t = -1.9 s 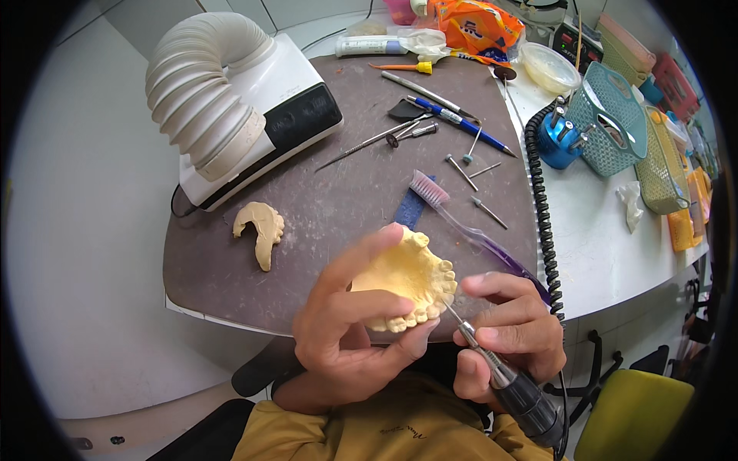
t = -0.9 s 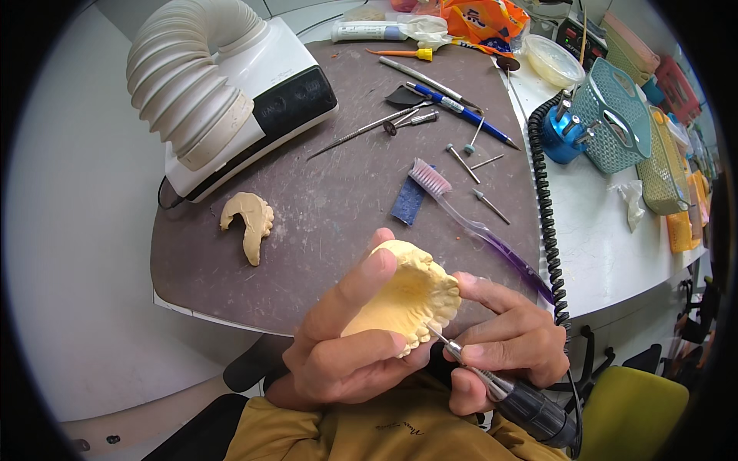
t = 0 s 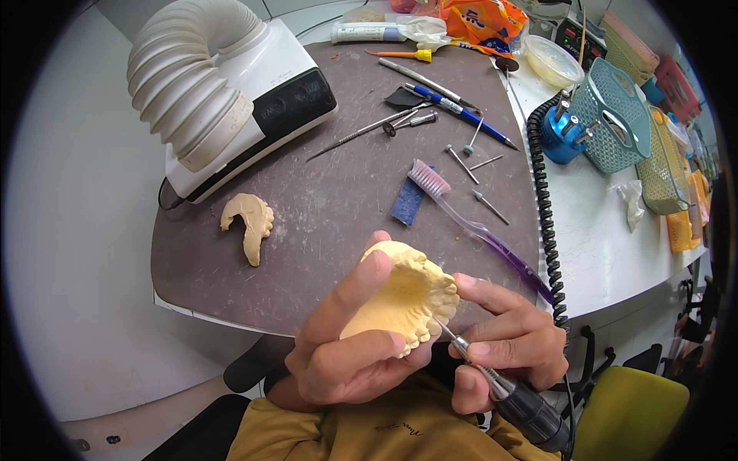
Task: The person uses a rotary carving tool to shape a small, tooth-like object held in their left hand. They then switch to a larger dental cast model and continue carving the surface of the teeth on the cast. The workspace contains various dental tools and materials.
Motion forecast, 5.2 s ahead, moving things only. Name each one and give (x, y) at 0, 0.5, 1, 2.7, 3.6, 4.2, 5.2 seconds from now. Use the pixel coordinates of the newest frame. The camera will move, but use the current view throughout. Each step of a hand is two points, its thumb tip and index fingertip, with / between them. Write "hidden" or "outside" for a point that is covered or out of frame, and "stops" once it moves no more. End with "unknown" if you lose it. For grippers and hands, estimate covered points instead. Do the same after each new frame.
yellow dental cast: (406, 297) (418, 288) (418, 294) (395, 301) (395, 296) (393, 296) (391, 301)
black and silver rotary handpiece: (510, 395) (514, 400) (510, 395) (512, 387) (503, 384) (502, 384) (509, 374)
left hand: (442, 343)/(393, 334) (441, 330)/(434, 298) (437, 334)/(425, 287) (419, 313)/(396, 274) (424, 319)/(377, 275) stops
right hand: (442, 365)/(472, 347) (446, 366)/(489, 345) (438, 359)/(482, 337) (442, 341)/(480, 324) (429, 340)/(456, 319) (426, 343)/(456, 319) (436, 347)/(465, 323)

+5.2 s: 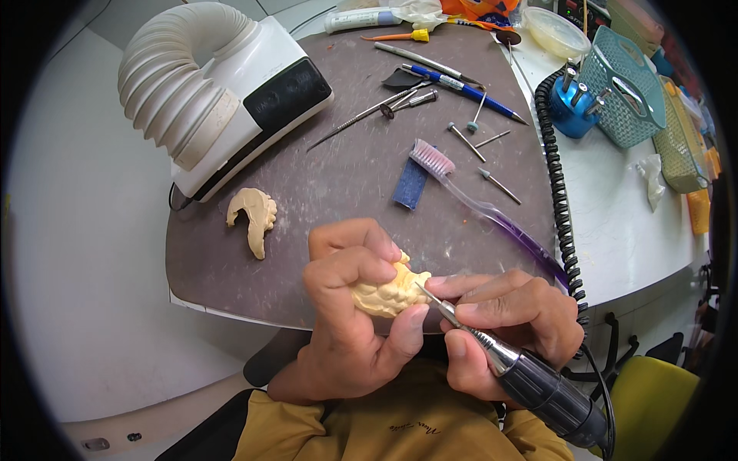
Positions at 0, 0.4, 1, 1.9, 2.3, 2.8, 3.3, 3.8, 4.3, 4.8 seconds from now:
right hand: (441, 339)/(470, 313) (435, 335)/(459, 313) (433, 336)/(459, 315) (438, 342)/(464, 314) (435, 339)/(464, 311) (432, 340)/(460, 311) (436, 339)/(464, 311) (434, 334)/(455, 314) (437, 338)/(462, 315) (449, 328)/(483, 291)

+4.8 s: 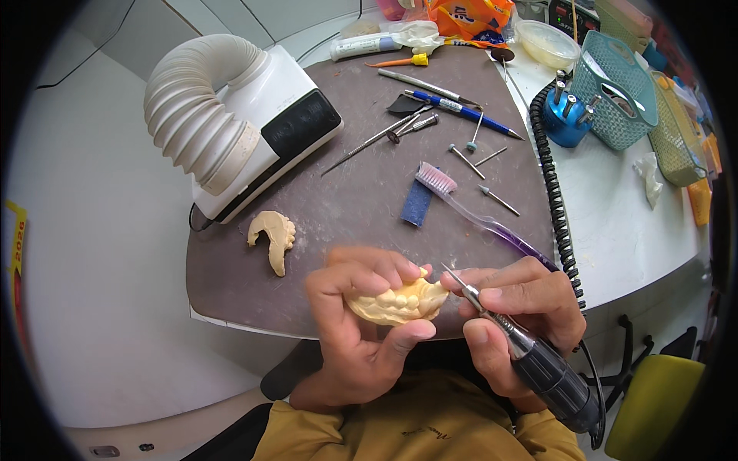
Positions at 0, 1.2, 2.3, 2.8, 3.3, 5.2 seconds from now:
yellow dental cast: (398, 301) (395, 318) (408, 316) (409, 316) (405, 310) (422, 312)
black and silver rotary handpiece: (528, 355) (517, 360) (518, 383) (538, 377) (523, 369) (541, 364)
left hand: (440, 333)/(374, 282) (445, 349)/(403, 298) (457, 340)/(421, 304) (456, 340)/(420, 300) (442, 318)/(417, 298) (458, 328)/(447, 329)
right hand: (455, 330)/(484, 295) (441, 330)/(474, 299) (436, 358)/(466, 331) (454, 358)/(486, 327) (453, 349)/(473, 320) (478, 367)/(492, 338)

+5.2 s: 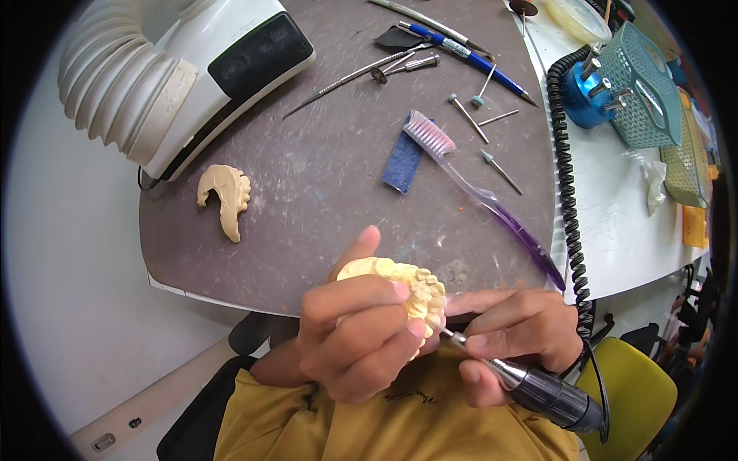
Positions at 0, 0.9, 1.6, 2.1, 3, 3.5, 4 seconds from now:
yellow dental cast: (399, 297) (319, 300) (373, 282) (377, 242) (365, 228) (362, 225) (335, 186)
black and silver rotary handpiece: (528, 385) (558, 182) (566, 181) stops
purple toothbrush with pink bristles: (487, 198) (487, 198) (487, 198) (483, 195) (491, 283) (457, 170) (450, 194)
left hand: (438, 315)/(430, 328) (307, 338)/(314, 266) (391, 326)/(386, 244) (392, 283)/(366, 228) (380, 275)/(346, 226) (370, 271)/(339, 223) (333, 228)/(330, 203)
right hand: (459, 368)/(478, 341) (561, 230)/(582, 203) (433, 293)/(432, 241) (527, 240)/(530, 205) (521, 308)/(511, 281) (497, 206)/(481, 154) (545, 317)/(556, 304)

